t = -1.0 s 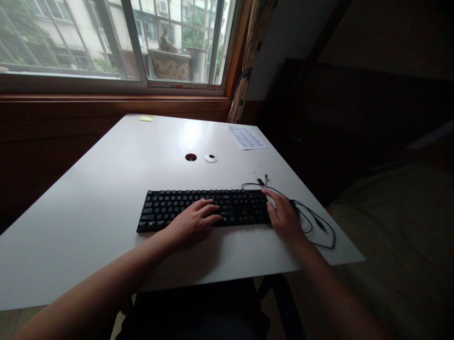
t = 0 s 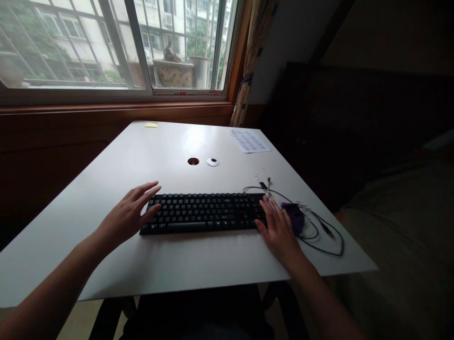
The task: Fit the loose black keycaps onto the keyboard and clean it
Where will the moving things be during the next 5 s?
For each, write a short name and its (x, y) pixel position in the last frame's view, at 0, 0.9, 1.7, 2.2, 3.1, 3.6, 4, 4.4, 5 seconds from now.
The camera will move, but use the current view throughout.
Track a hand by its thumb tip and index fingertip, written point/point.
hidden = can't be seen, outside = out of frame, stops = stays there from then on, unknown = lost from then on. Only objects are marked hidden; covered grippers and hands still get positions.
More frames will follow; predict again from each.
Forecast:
left hand: (160, 208)/(163, 188) (164, 231)/(158, 205) (168, 224)/(166, 203) (168, 224)/(167, 204) (165, 227)/(156, 201) (166, 227)/(157, 202) (166, 228)/(158, 203) (165, 228)/(158, 202) (153, 205)/(153, 187)
right hand: (257, 221)/(261, 201) (257, 221)/(259, 202) (256, 221)/(256, 203) (256, 221)/(254, 204) (237, 231)/(229, 218) (233, 232)/(230, 216) (228, 230)/(224, 215) (222, 229)/(218, 216) (214, 231)/(206, 216)

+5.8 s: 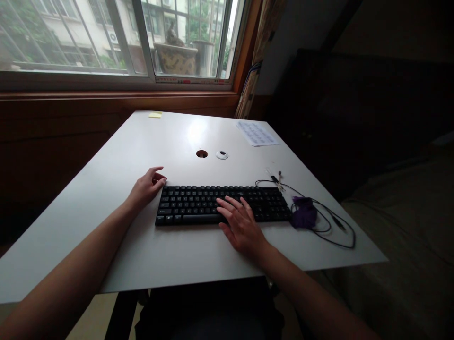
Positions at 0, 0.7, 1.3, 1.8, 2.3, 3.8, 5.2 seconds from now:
left hand: (166, 180)/(164, 168) (168, 180)/(169, 178) (170, 183)/(170, 185) stops
right hand: (222, 223)/(216, 210) (220, 226)/(214, 213) (222, 229)/(213, 219) (215, 231)/(206, 215) (203, 223)/(198, 209) (188, 228)/(182, 212) (283, 196)/(282, 198)

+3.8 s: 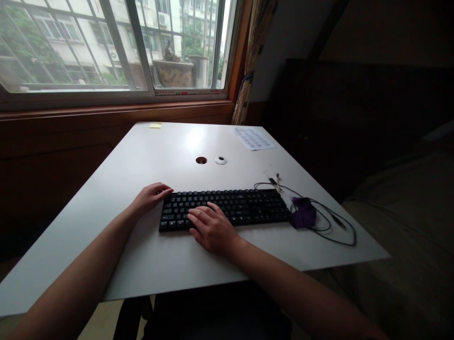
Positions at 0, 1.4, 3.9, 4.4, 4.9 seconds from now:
black wired keyboard: (224, 209) (224, 208) (211, 188) stops
left hand: (173, 191)/(173, 193) (172, 190)/(171, 194) (150, 176)/(148, 181) stops
right hand: (191, 233)/(184, 218) (282, 198)/(281, 200) (269, 186)/(265, 179) stops

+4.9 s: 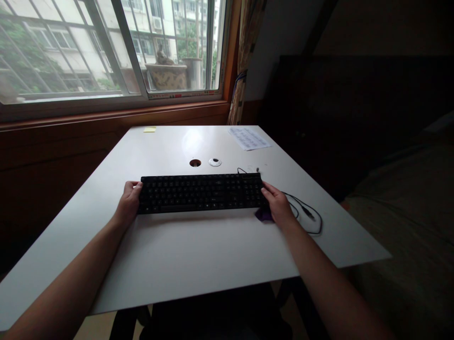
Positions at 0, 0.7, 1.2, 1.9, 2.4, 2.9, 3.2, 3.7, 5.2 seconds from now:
black wired keyboard: (203, 193) (203, 193) (203, 194) (202, 194) (202, 194) (205, 196) (203, 195) (205, 197) (233, 190)
left hand: (142, 183)/(141, 186) (145, 184)/(142, 185) (145, 183)/(141, 184) (146, 183)/(141, 184) (145, 183)/(141, 184) (152, 185)/(147, 182) (147, 182)/(145, 182) (148, 182)/(146, 183) (153, 185)/(156, 186)
right hand: (263, 188)/(260, 180) (263, 188)/(260, 181) (261, 188)/(259, 181) (260, 189)/(258, 181) (260, 189)/(258, 181) (262, 189)/(264, 180) (260, 190)/(266, 179) (212, 218)/(201, 188) (218, 199)/(217, 173)

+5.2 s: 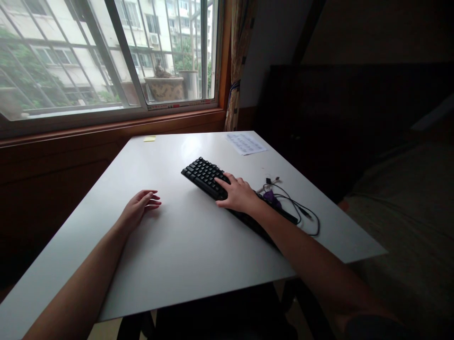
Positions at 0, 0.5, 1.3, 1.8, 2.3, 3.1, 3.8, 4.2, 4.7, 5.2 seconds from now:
black wired keyboard: (231, 195) (248, 195) (260, 189) stops
left hand: (155, 193)/(157, 193) (156, 194)/(158, 195) (163, 199)/(164, 197) (189, 236)/(193, 205) (190, 241)/(193, 208) (191, 240)/(193, 208) unknown
right hand: (217, 204)/(216, 179) (230, 192)/(236, 174) (237, 184)/(242, 170) (201, 246)/(193, 210) (197, 241)/(194, 208) (197, 240)/(193, 208) unknown

